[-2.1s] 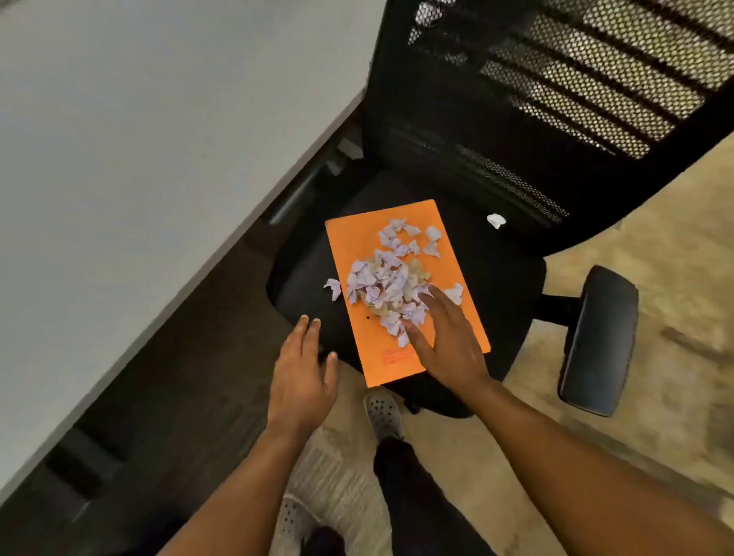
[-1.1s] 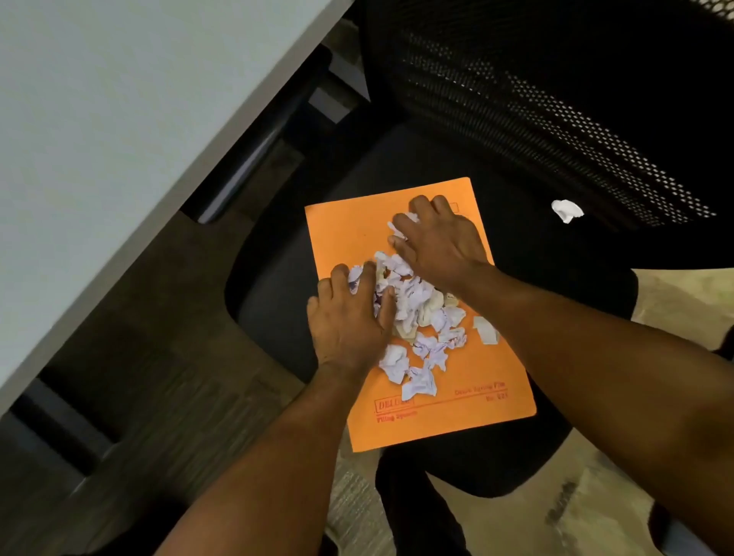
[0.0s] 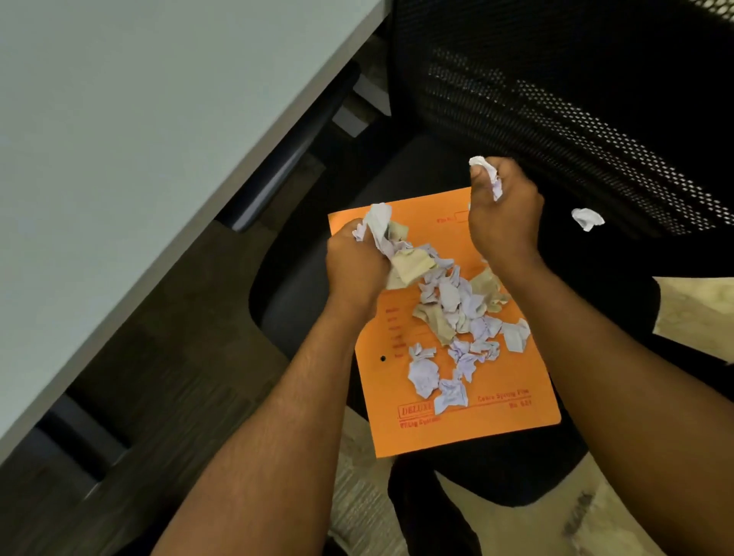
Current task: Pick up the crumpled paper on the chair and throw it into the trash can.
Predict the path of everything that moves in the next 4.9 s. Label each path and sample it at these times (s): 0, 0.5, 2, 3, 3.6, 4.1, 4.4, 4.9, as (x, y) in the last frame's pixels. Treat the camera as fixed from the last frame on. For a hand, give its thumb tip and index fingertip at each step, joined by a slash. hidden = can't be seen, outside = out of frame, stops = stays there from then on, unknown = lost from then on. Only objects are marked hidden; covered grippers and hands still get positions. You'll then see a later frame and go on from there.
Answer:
handful of white and yellow crumpled paper: (388, 243) (194, 382) hidden hidden hidden hidden hidden hidden
handful of white crumpled paper: (486, 178) (291, 276) hidden hidden hidden hidden hidden hidden
handful of white crumpled paper: (451, 298) (451, 298) (451, 298) (451, 298) (451, 298) (451, 298) (436, 304) (425, 305)
handful of white crumpled paper: (456, 367) (456, 367) (456, 367) (456, 367) (456, 367) (451, 365) (440, 363) (456, 344)
left hand: (382, 233)/(386, 240) (211, 321)/(230, 339) outside outside/(112, 531) (361, 381)/(330, 327) (422, 323)/(398, 279) (455, 334)/(437, 262) (433, 310)/(419, 301)
right hand: (481, 166)/(479, 167) (280, 257)/(281, 266) outside outside/(161, 488) (392, 416)/(469, 363) (417, 376)/(488, 325) (414, 369)/(452, 336) (466, 360)/(464, 326)

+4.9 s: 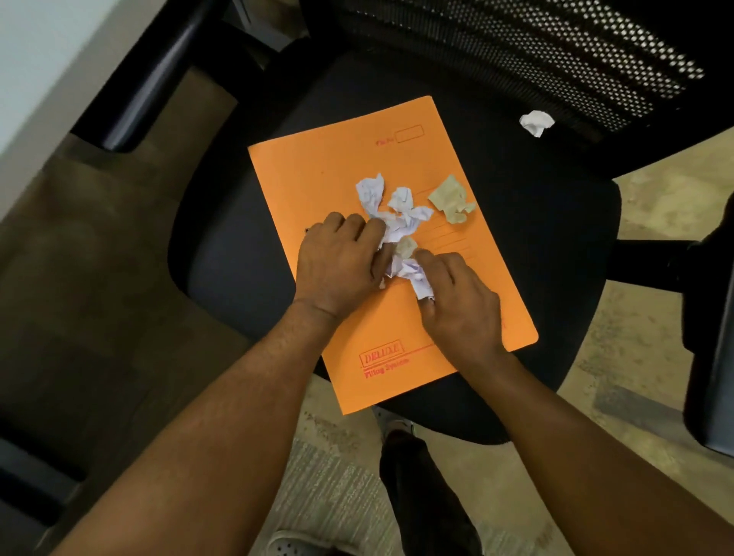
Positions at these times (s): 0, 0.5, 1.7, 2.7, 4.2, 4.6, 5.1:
handful of white crumpled paper: (373, 235) (268, 210) outside hidden hidden hidden hidden
handful of white crumpled paper: (415, 277) (407, 246) outside hidden hidden hidden hidden
small bunch of crumpled paper scraps: hidden (389, 244) (389, 244) (389, 244) (389, 244) (399, 244) (389, 220)
white crumpled paper ball: (536, 123) (536, 123) (536, 123) (536, 123) (536, 123) (543, 117) (465, 173)
yellow crumpled paper scrap: (452, 199) (452, 199) (452, 199) (452, 199) (452, 199) (452, 199) (436, 207)
left hand: (382, 238)/(367, 235) (285, 219)/(287, 251) outside outside (436, 289)/(384, 195) (434, 263)/(400, 186) (403, 232)/(392, 210)
right hand: (429, 293)/(420, 253) (394, 245)/(388, 228) outside outside (477, 159)/(506, 133) (485, 119)/(509, 114) (419, 200)/(432, 180)

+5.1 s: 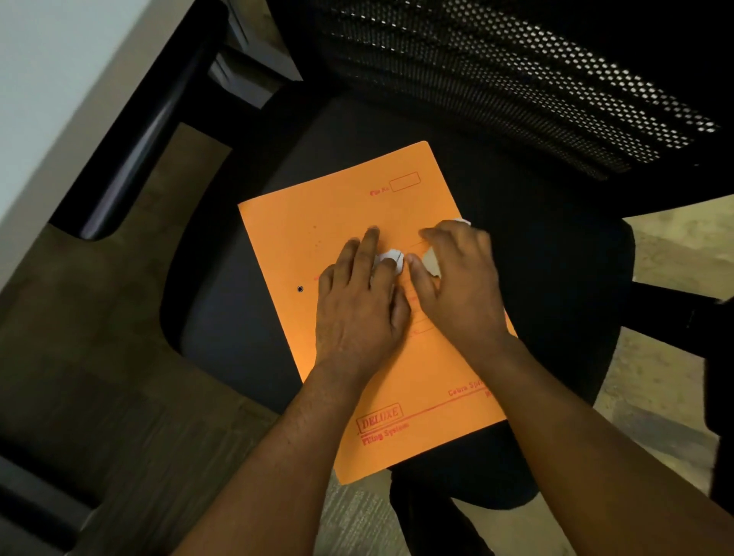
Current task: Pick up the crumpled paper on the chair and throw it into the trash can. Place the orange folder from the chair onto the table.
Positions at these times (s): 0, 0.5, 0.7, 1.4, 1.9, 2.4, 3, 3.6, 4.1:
small bunch of crumpled paper scraps: (384, 269) (357, 288) (300, 360) outside outside hidden hidden hidden hidden
white crumpled paper ball: (462, 225) (391, 282) (394, 283) outside outside hidden hidden hidden hidden
left hand: (399, 287)/(386, 262) (365, 286)/(363, 276) (352, 276)/(346, 279) outside outside outside outside outside (283, 450)/(247, 376)
right hand: (413, 254)/(428, 231) (376, 276)/(383, 265) (378, 262)/(398, 274) outside outside outside outside outside (303, 391)/(347, 316)

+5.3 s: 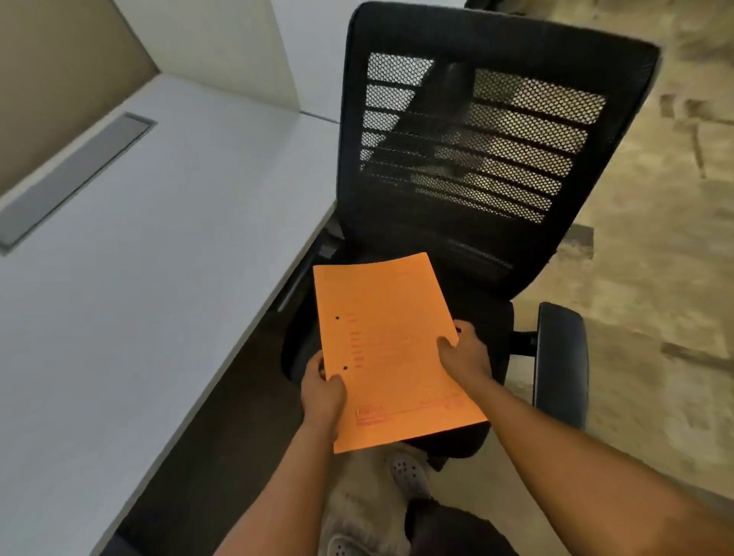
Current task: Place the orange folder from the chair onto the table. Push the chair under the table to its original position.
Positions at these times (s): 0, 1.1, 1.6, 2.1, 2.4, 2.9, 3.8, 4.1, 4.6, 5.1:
orange folder: (392, 350) (10, 387) outside outside outside outside outside stops
left hand: (333, 377)/(325, 351) outside outside outside outside outside outside outside outside (189, 543)/(133, 483)
right hand: (440, 337)/(451, 325) (73, 324)/(76, 297) outside/(4, 259) (4, 301)/(17, 270) outside/(12, 276) outside/(5, 270) outside/(1, 328) (16, 446)/(38, 389) (37, 555)/(54, 466) (228, 497)/(238, 406)

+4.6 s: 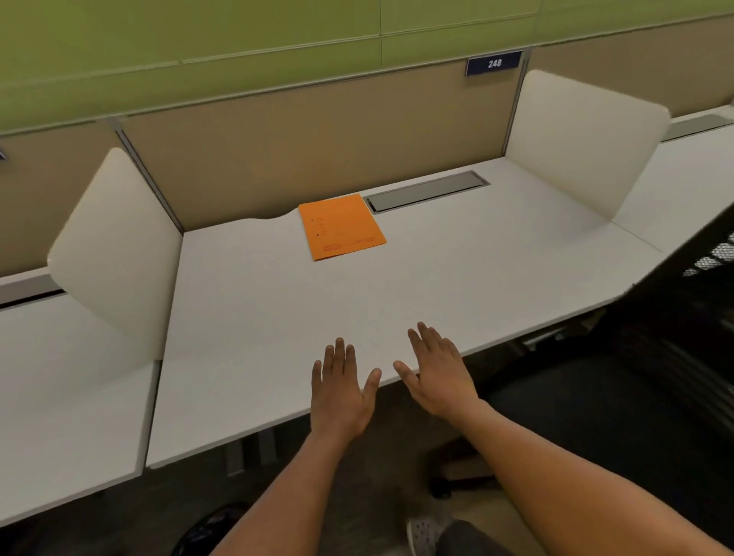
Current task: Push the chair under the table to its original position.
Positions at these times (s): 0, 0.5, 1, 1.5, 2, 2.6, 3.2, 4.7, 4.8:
black mesh office chair: (648, 390) (648, 390) (648, 390) (648, 390) (648, 390) outside outside outside outside
left hand: (375, 370)/(347, 342) (523, 407)/(477, 359) outside outside outside outside outside unknown
right hand: (396, 361)/(412, 326) (555, 403)/(572, 360) outside outside outside outside outside outside outside

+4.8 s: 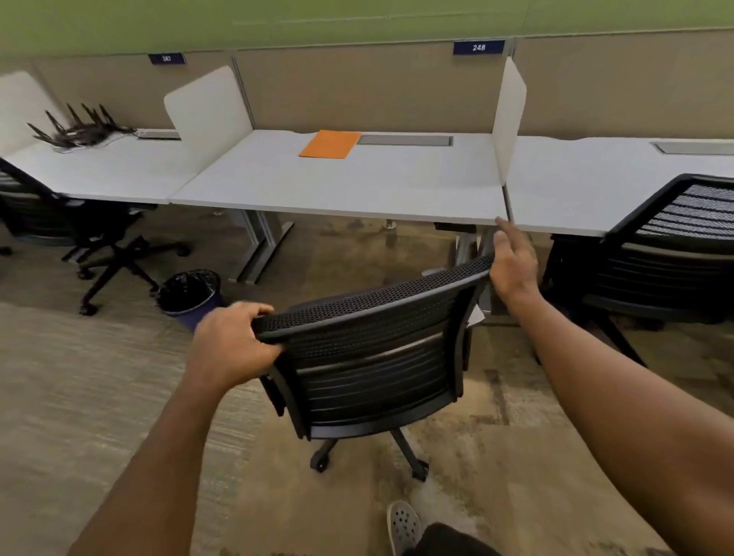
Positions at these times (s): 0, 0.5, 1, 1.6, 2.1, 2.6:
black mesh office chair: (369, 358) (346, 323) (318, 281) (310, 248) (311, 233) (312, 227)
left hand: (289, 339)/(274, 307) (246, 237)/(238, 222) (212, 182)/(223, 205) (210, 150)/(214, 174) (214, 132)/(217, 157) (219, 127)/(226, 148)
right hand: (500, 234)/(496, 220) (430, 206)/(413, 195) (343, 174)/(361, 195) (323, 152)/(335, 171) (320, 138)/(330, 159) (319, 134)/(324, 151)

